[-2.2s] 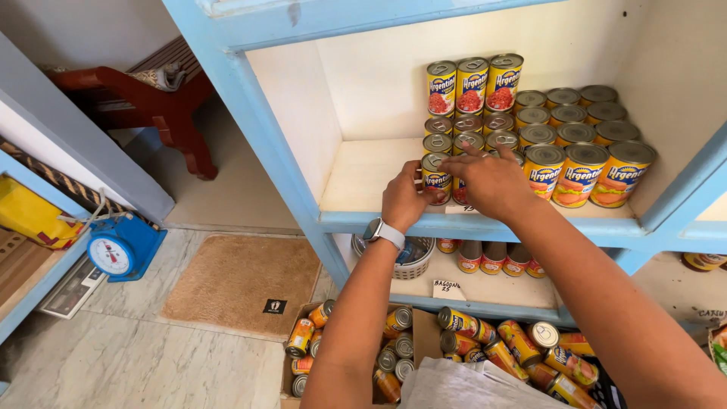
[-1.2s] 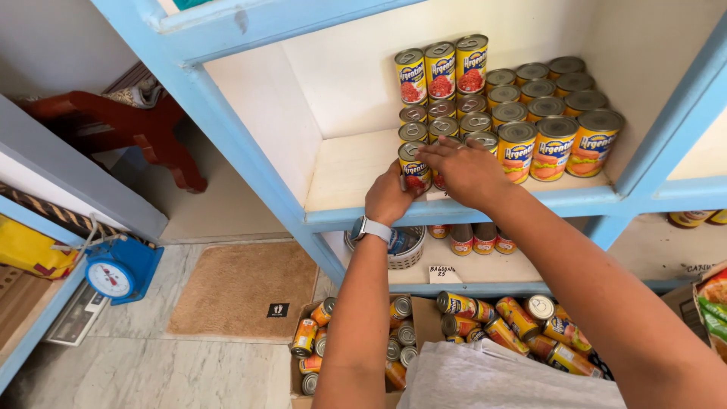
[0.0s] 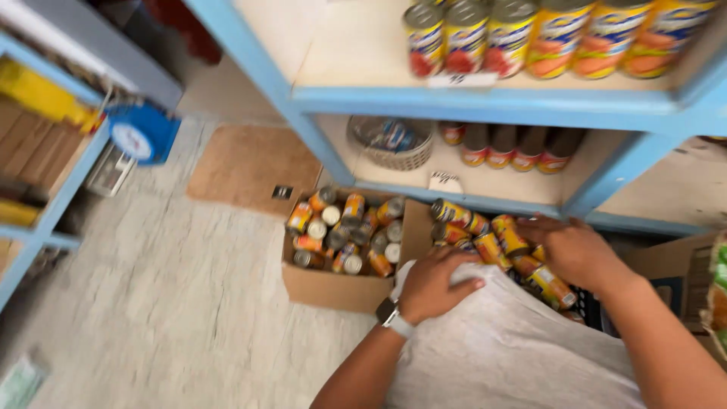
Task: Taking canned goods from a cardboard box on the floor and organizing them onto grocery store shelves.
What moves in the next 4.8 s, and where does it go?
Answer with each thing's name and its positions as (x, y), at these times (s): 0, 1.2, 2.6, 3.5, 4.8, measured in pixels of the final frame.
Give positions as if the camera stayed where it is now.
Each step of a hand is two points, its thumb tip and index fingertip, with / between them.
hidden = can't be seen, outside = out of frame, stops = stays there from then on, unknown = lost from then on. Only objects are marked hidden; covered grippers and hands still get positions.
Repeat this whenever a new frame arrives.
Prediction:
yellow-orange Argentina can: hidden (342, 242) (365, 217) (649, 49) outside
left hand: (483, 285)/(476, 261) (355, 246)/(334, 233) (371, 228)/(353, 202) (614, 99)/(618, 3) outside
right hand: (549, 244)/(518, 227) (388, 256)/(380, 246) (364, 233)/(373, 203) (621, 104)/(675, 62) (668, 39)/outside

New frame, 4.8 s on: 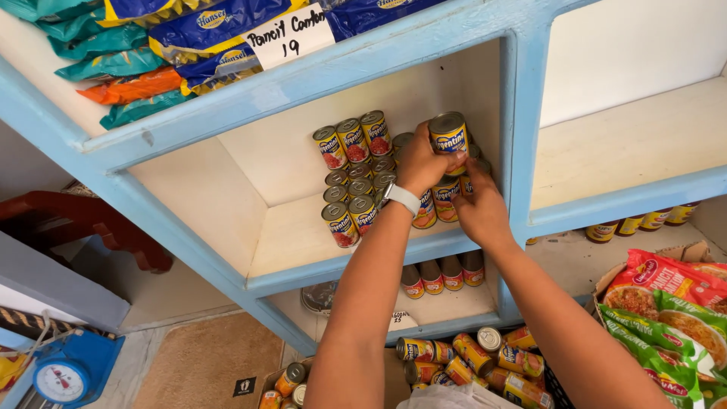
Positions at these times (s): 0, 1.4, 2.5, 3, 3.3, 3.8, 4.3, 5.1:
yellow-orange Argentina can: (449, 140) (452, 91) (457, 84) (460, 94) stops
yellow-orange Argentina can: hidden hidden hidden hidden hidden hidden (322, 406) outside
left hand: (465, 154)/(442, 126) (464, 98)/(434, 78) (462, 97)/(451, 63) (442, 88)/(417, 48) (425, 254)/(425, 220) outside (339, 401)/(312, 396) outside/(316, 404)
right hand: (457, 197)/(472, 159) (441, 168)/(453, 144) (445, 169)/(451, 143) (436, 166)/(448, 145) (442, 174)/(451, 151) (373, 321)/(358, 305) outside outside/(349, 391)

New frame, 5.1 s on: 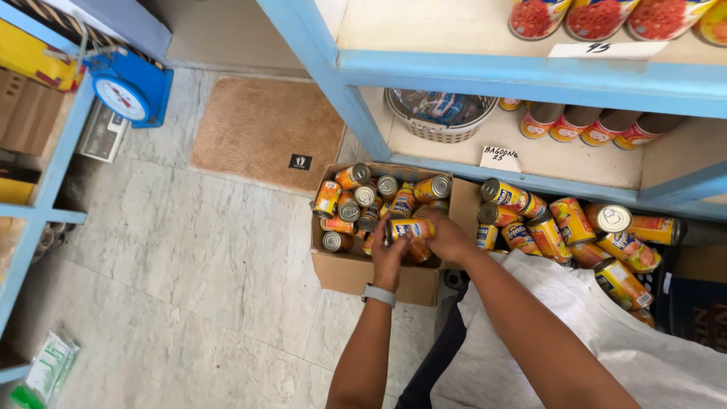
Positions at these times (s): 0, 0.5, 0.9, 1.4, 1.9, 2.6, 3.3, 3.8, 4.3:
yellow-orange Argentina can: (410, 229) (450, 177) outside outside outside outside outside outside outside
left hand: (405, 233)/(388, 213) (457, 194)/(419, 151) outside outside outside outside outside outside outside
right hand: (423, 239)/(421, 209) (461, 197)/(464, 150) outside outside outside outside outside outside outside

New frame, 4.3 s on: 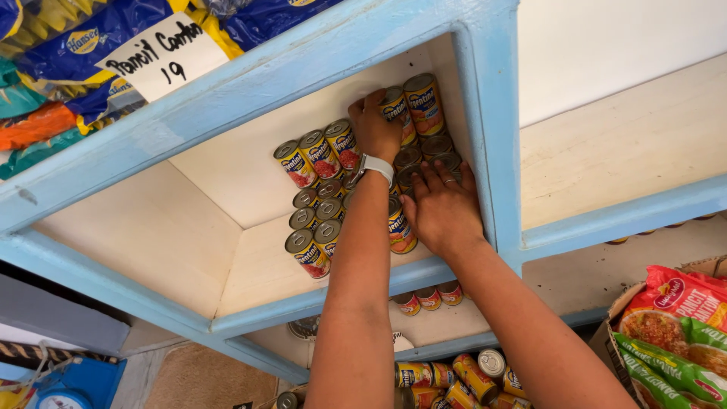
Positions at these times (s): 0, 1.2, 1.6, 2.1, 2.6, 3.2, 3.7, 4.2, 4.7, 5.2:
yellow-orange Argentina can: hidden outside outside outside outside outside (343, 244) (378, 175) (387, 161) (384, 119)
left hand: (396, 119)/(380, 91) outside outside outside outside (330, 408)/(298, 371) (381, 248)/(334, 196) (386, 179)/(355, 129) (382, 171)/(383, 124) (383, 128)/(375, 83)
right hand: (406, 197)/(418, 173) outside/(271, 406) outside outside outside outside/(319, 363) (397, 255)/(400, 202) (409, 233)/(416, 188) (418, 232)/(412, 193) (417, 231)/(410, 190)

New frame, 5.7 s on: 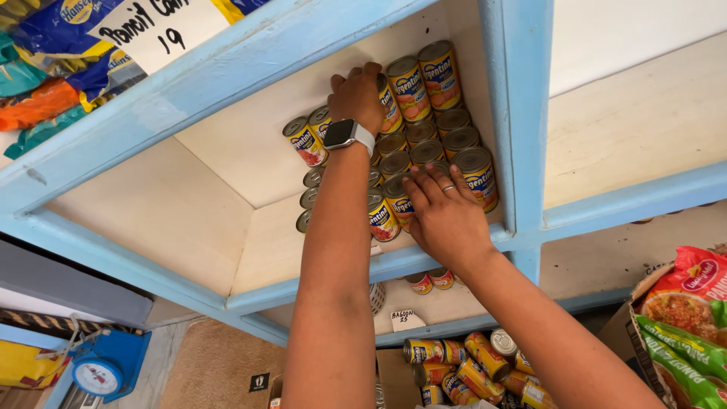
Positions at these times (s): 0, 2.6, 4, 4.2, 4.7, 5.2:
yellow-orange Argentina can: hidden hidden (348, 396) (338, 404) (360, 279) (421, 146)
left hand: (384, 109)/(378, 70) outside outside/(338, 384) outside/(325, 393) (359, 322)/(324, 266) (435, 164)/(408, 118)
right hand: (416, 215)/(408, 177) (315, 390)/(299, 378) (355, 401)/(361, 385) outside/(342, 386) (366, 313)/(370, 268) (428, 161)/(436, 127)

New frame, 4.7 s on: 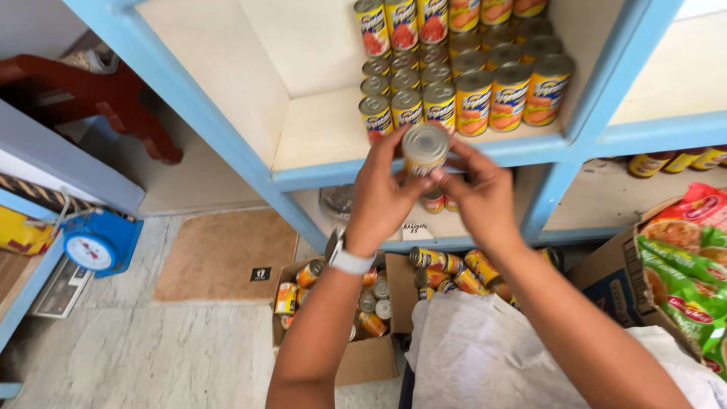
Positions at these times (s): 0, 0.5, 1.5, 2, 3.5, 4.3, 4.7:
yellow-orange Argentina can: (425, 152) (501, 36) (495, 24) (519, 2) outside hidden hidden
left hand: (431, 180)/(407, 126) (519, 49)/outside (513, 23)/outside outside (493, 100)/(450, 39) (352, 317)/(345, 306) (371, 324)/(364, 306)
right hand: (432, 177)/(440, 140) (515, 44)/(529, 11) (489, 73)/(516, 47) (492, 74)/(513, 52) (491, 79)/(512, 54) (352, 286)/(349, 272) (382, 280)/(379, 275)

